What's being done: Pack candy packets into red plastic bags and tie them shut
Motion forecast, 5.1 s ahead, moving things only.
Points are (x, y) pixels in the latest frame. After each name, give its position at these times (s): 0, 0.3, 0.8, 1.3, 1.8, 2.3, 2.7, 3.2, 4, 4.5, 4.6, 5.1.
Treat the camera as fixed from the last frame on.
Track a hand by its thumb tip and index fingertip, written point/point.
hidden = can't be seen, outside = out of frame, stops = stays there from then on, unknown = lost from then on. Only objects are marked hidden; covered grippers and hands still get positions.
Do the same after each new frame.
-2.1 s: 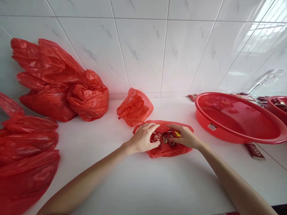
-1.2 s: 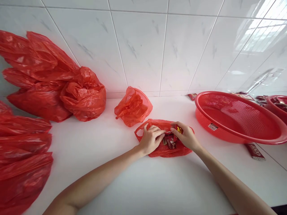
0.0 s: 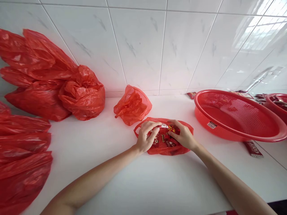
open red plastic bag of candy: (165, 139) (165, 139) (165, 139) (165, 139) (167, 136) (168, 131) (170, 128) stops
red candy packet with white label: (164, 126) (160, 142) (160, 142) (160, 142) (160, 142) (160, 135) (161, 132) (163, 129) (165, 128) stops
red and yellow candy packet: (172, 129) (172, 127) (167, 125) (169, 124) (170, 126) (171, 121) stops
left hand: (158, 127)/(162, 126) (163, 133)/(157, 140) (160, 128)/(158, 133) (160, 128)/(156, 134) (158, 136)/(161, 126) (156, 129)/(160, 128) (158, 128)/(160, 128) (164, 132)/(166, 131) (165, 133)/(163, 127) (166, 134)/(164, 128) (166, 135)/(163, 129) (162, 126)/(161, 130)
right hand: (169, 132)/(166, 123) (168, 130)/(168, 120) (167, 134)/(165, 123) (175, 132)/(170, 124) (173, 125)/(172, 123) (169, 130)/(167, 125) (165, 132)/(164, 130) (165, 130)/(165, 131) (168, 129)/(171, 133) (168, 128)/(170, 134) (168, 127)/(172, 136) (170, 125)/(178, 134)

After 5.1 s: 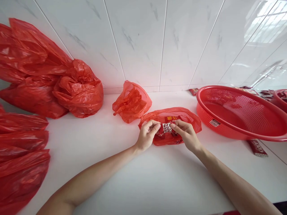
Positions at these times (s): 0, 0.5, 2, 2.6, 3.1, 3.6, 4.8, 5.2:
left hand: (162, 124)/(161, 128) (166, 129)/(163, 127) (165, 129)/(160, 124) (163, 129)/(160, 123) (164, 130)/(160, 124) (164, 131)/(160, 124) stops
right hand: (170, 123)/(179, 132) (169, 125)/(171, 133) (167, 132)/(168, 135) (168, 131)/(169, 132) (168, 131)/(168, 132) (169, 128)/(171, 132) (167, 129)/(168, 131) (167, 129)/(168, 131)

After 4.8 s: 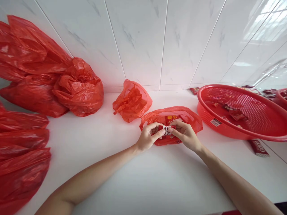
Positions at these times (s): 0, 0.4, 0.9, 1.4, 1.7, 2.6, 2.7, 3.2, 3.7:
red candy packet with white label: (167, 130) (167, 130) (167, 130) (166, 130) (166, 130) (166, 131) (166, 131) (173, 122) (168, 127)
left hand: (166, 130)/(165, 131) (166, 131)/(164, 130) (166, 127)/(164, 129) (166, 128)/(163, 129) (165, 128)/(163, 129) (165, 128)/(163, 129) (165, 128)/(163, 129) (155, 127)/(153, 137) (163, 129)/(164, 128)
right hand: (168, 129)/(169, 131) (168, 129)/(169, 131) (168, 128)/(169, 131) (167, 128)/(169, 131) (167, 128)/(169, 131) (167, 129)/(169, 131) (167, 128)/(169, 131) (176, 120)/(178, 123) (170, 125)/(171, 128)

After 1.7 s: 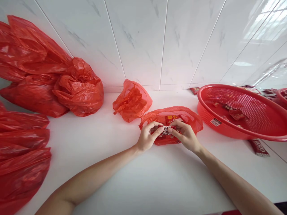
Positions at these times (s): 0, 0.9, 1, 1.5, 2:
red candy packet with white label: (166, 130) (166, 131) (166, 131) (173, 121) (168, 127)
left hand: (165, 127)/(163, 129) (165, 128)/(163, 129) (165, 128)/(163, 129) (155, 127)/(153, 137) (163, 129)/(164, 128)
right hand: (167, 128)/(169, 131) (167, 128)/(169, 131) (167, 128)/(169, 131) (176, 119)/(178, 122) (170, 125)/(171, 128)

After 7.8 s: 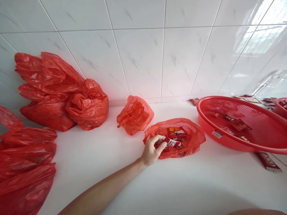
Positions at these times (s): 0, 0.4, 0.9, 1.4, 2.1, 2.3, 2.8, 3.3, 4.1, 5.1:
red candy packet with white label: (171, 143) (171, 142) (169, 138) (169, 141) (167, 139) (167, 139) (165, 141) (165, 141) (165, 143) (164, 140)
left hand: (166, 143)/(166, 141) (166, 142)/(166, 141) (165, 138)/(164, 138) (164, 139)/(164, 139) (162, 136)/(160, 139) (162, 137)/(160, 139) (164, 139)/(164, 140) (165, 139)/(165, 138) (164, 139)/(164, 142) (163, 135)/(163, 137)

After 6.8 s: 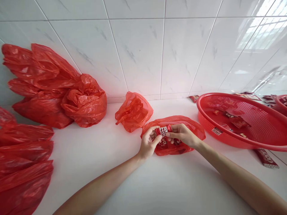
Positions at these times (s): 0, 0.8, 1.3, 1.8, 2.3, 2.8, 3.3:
red candy packet with white label: (163, 130) (164, 131) (164, 131) (164, 132) (164, 131) (169, 125) (171, 133)
left hand: (163, 136)/(160, 128) (163, 136)/(160, 128) (163, 136)/(161, 128) (166, 137)/(161, 129) (165, 137)/(161, 128) (160, 136)/(158, 127) (159, 141)/(161, 130)
right hand: (164, 136)/(168, 137) (164, 138)/(166, 137) (164, 139)/(166, 139) (164, 140)/(165, 139) (164, 138)/(165, 138) (171, 122)/(174, 127) (172, 127)/(171, 125)

